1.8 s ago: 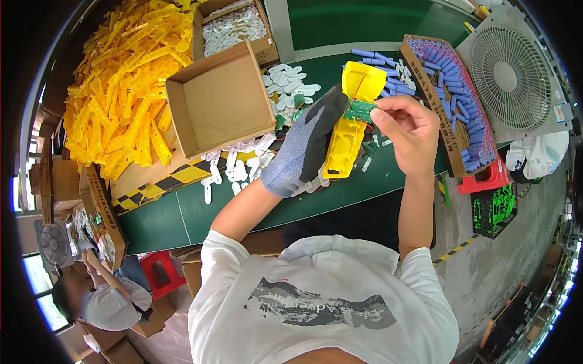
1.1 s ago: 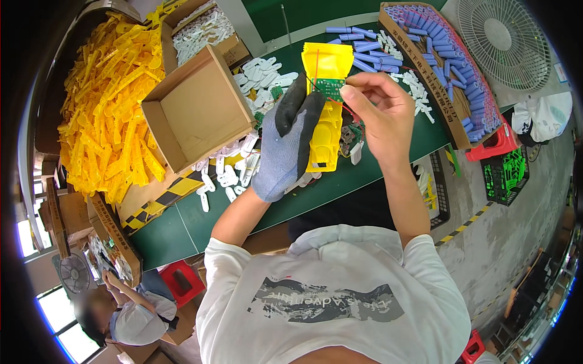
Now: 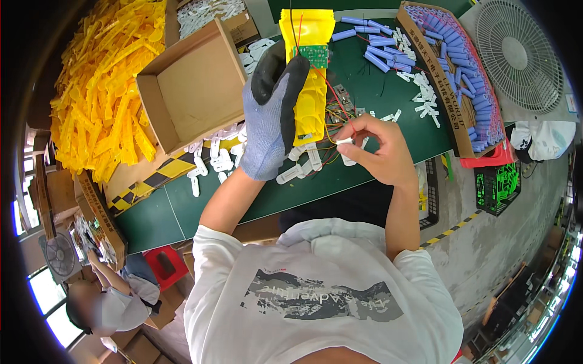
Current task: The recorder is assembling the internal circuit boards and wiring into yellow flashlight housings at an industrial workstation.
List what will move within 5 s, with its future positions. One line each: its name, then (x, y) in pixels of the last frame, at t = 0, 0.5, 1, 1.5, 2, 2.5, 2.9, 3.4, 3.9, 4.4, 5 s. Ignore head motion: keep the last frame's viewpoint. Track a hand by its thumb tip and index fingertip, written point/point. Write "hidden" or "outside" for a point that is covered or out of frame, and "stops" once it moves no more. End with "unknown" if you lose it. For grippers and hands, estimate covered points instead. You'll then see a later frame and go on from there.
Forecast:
yellow flashlight housing: (310, 80) (294, 76) (300, 89) (292, 88) (297, 90) (302, 84) (241, 70) (226, 66) (207, 71) (148, 93) (131, 107)
green circuit board with wires: (313, 56) (290, 46) (291, 60) (286, 59) (295, 58) (301, 56) (234, 40) (220, 35) (166, 49) (122, 69) (143, 58)
small white plastic strip: hidden hidden (374, 117) (374, 117) (371, 119) (378, 102) (387, 84) stops
empty cardboard box: (194, 86) (194, 86) (194, 86) (194, 86) (194, 86) (194, 86) (194, 86) (194, 86) (194, 86) (218, 82) (179, 37)
left hand: (297, 59)/(306, 47) (272, 49)/(291, 40) (273, 69)/(298, 61) (273, 61)/(279, 44) (295, 57)/(294, 35) (296, 51)/(296, 45) (231, 39)/(228, 34) (205, 35)/(203, 28) (172, 39)/(176, 30) (113, 79)/(118, 63) (86, 98)/(90, 76)
right hand: (344, 143)/(342, 137) (313, 139)/(316, 130) (323, 139)/(330, 87) (380, 120)/(382, 110) (374, 122)/(375, 116) (386, 104)/(387, 100) (388, 196)/(361, 199) outside unknown

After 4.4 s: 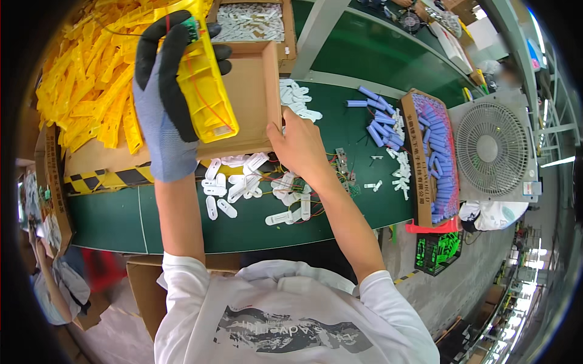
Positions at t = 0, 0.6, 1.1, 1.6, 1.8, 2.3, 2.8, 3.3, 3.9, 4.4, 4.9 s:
yellow flashlight housing: (200, 77) (184, 82) (261, 81) (324, 100) (340, 120) (354, 176) (354, 174) (350, 170) (344, 160) (347, 171) (353, 194)
green circuit board with wires: (190, 30) (228, 37) (264, 47) hidden hidden hidden hidden hidden hidden hidden hidden
empty cardboard box: (241, 98) (227, 33) stops
white oval plastic cover: hidden (315, 114) (313, 103) (325, 132) (339, 147) (349, 199) (360, 180) (357, 174) (356, 169) (358, 178) (364, 200)
left hand: (177, 33)/(188, 18) (143, 29)/(157, 7) (255, 42)/(254, 21) (321, 119)/(329, 99) (337, 136)/(348, 117) (355, 184)/(363, 169) (357, 181)/(363, 169) (354, 174)/(360, 162) (344, 168)/(354, 157) (346, 173)/(354, 166) (350, 198)/(361, 187)
right hand: (271, 123)/(282, 115) (320, 107)/(326, 102) (316, 117)/(321, 107) (320, 147)/(328, 121) (329, 155)/(342, 138) (350, 204)/(359, 192) (356, 186)/(372, 167) (351, 186)/(362, 162) (351, 178)/(364, 160) (353, 189)/(363, 170) (366, 216)/(374, 194)

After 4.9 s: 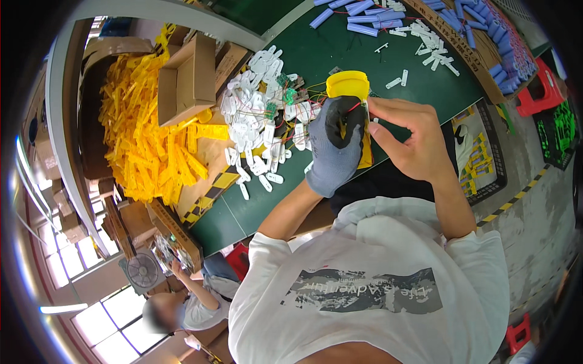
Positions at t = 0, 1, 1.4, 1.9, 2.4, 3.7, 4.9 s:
yellow flashlight housing: (353, 114) (332, 150) (359, 153) (366, 164) (361, 155) (360, 145) (357, 145)
purple cylindrical battery: hidden hidden hidden hidden (356, 32) (372, 144) (373, 142)
left hand: (355, 119)/(355, 102) (296, 165)/(244, 137) (359, 171)/(355, 156) (346, 179)/(344, 167) (351, 166)/(348, 153) (355, 160)/(349, 141) (356, 161)/(349, 142)
right hand: (378, 130)/(368, 101) (364, 167)/(361, 138) (376, 166)/(371, 138) (394, 171)/(384, 148) (358, 41)/(359, 31) (378, 151)/(371, 138) (381, 145)/(372, 135)

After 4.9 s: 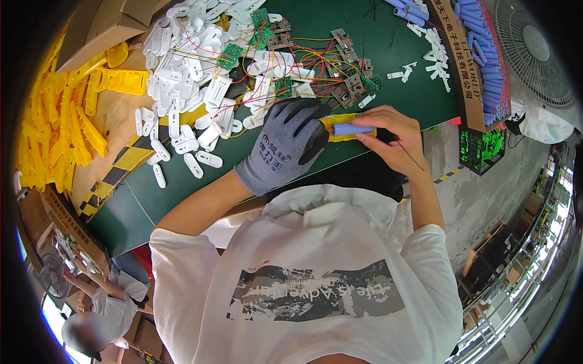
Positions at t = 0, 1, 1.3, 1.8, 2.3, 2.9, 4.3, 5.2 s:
yellow flashlight housing: (330, 128) (331, 128) (333, 129) (338, 130) (333, 131) (330, 131) (338, 137) (409, 97)
green circuit board with wires: hidden hidden hidden hidden hidden hidden (316, 143) (318, 67)
purple cylindrical battery: (353, 129) (348, 127) (348, 130) (352, 131) (350, 131) (346, 132) (354, 138) (412, 112)
small white plastic strip: (406, 75) (406, 75) (406, 75) (404, 76) (384, 120) (378, 132) (376, 138) (411, 124)
left hand: (320, 145)/(324, 123) (315, 146)/(322, 123) (321, 148)/(327, 118) (317, 146)/(329, 122) (321, 146)/(330, 122) (328, 147)/(333, 125) (323, 151)/(336, 120) (294, 130)/(286, 81)
right hand: (360, 135)/(357, 123) (347, 137)/(347, 129) (355, 137)/(354, 123) (409, 73)/(413, 68) (391, 124)/(395, 116) (391, 138)/(388, 122) (367, 151)/(364, 122) (392, 130)/(418, 93)

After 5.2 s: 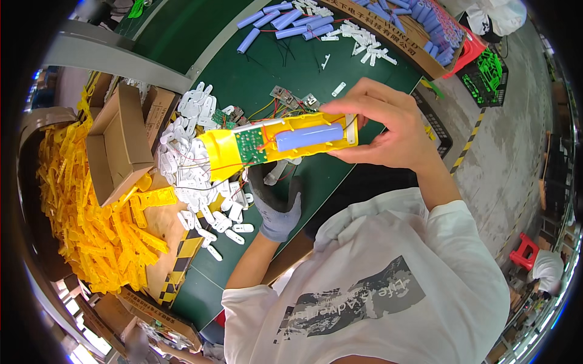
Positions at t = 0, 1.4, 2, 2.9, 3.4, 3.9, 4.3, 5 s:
yellow flashlight housing: (278, 143) outside outside outside stops
purple cylindrical battery: (309, 137) outside outside outside stops
yellow flashlight housing: (157, 197) (157, 197) (157, 197) (152, 196) (189, 279) (178, 175) (106, 122) (93, 148)
green circuit board with wires: (318, 114) (318, 114) (318, 114) (318, 114) (317, 114) (308, 93) (191, 50) (112, 132)
left hand: (292, 181)/(259, 153) (331, 194)/(325, 171) (343, 195)/(336, 169) (167, 182)/(154, 203) (205, 268)/(189, 261) (249, 191)/(207, 167) (190, 118)/(124, 116) (146, 128)/(120, 133)
right hand: (340, 145)/(326, 109) (218, 8)/outside (215, 7)/outside (310, 158)/(306, 154) (311, 120)/(310, 104) (304, 91)/(302, 81) (223, 59)/(177, 29) (159, 131)/(133, 115)

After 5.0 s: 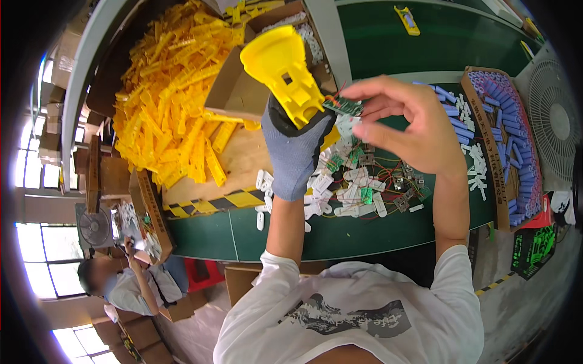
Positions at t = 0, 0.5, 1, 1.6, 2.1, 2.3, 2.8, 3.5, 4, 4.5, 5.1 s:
yellow flashlight housing: (287, 79) (297, 87) (287, 84) (278, 93) (308, 96) (309, 94) (304, 95) (297, 95) (346, 103) (351, 106) (352, 107)
green circuit board with wires: (344, 106) (350, 93) (368, 77) (357, 123) (359, 107) (353, 105) (350, 104) (354, 102) (366, 93) (360, 90) (361, 90)
left hand: (334, 111)/(305, 88) (338, 109)/(306, 89) (334, 113)/(299, 91) (321, 107)/(290, 73) (353, 116)/(328, 83) (352, 110)/(330, 82) (342, 103)/(331, 89) (336, 102)/(313, 77) (318, 88)/(343, 77) (322, 91)/(357, 88) (330, 89)/(359, 87)
right hand: (357, 134)/(350, 104) (369, 95)/(352, 83) (376, 93)/(373, 73) (383, 138)/(377, 129) (378, 117)/(373, 108) (374, 115)/(364, 106) (366, 111)/(356, 97) (373, 109)/(373, 101) (384, 108)/(378, 75) (376, 93)/(372, 80) (378, 94)/(376, 84)

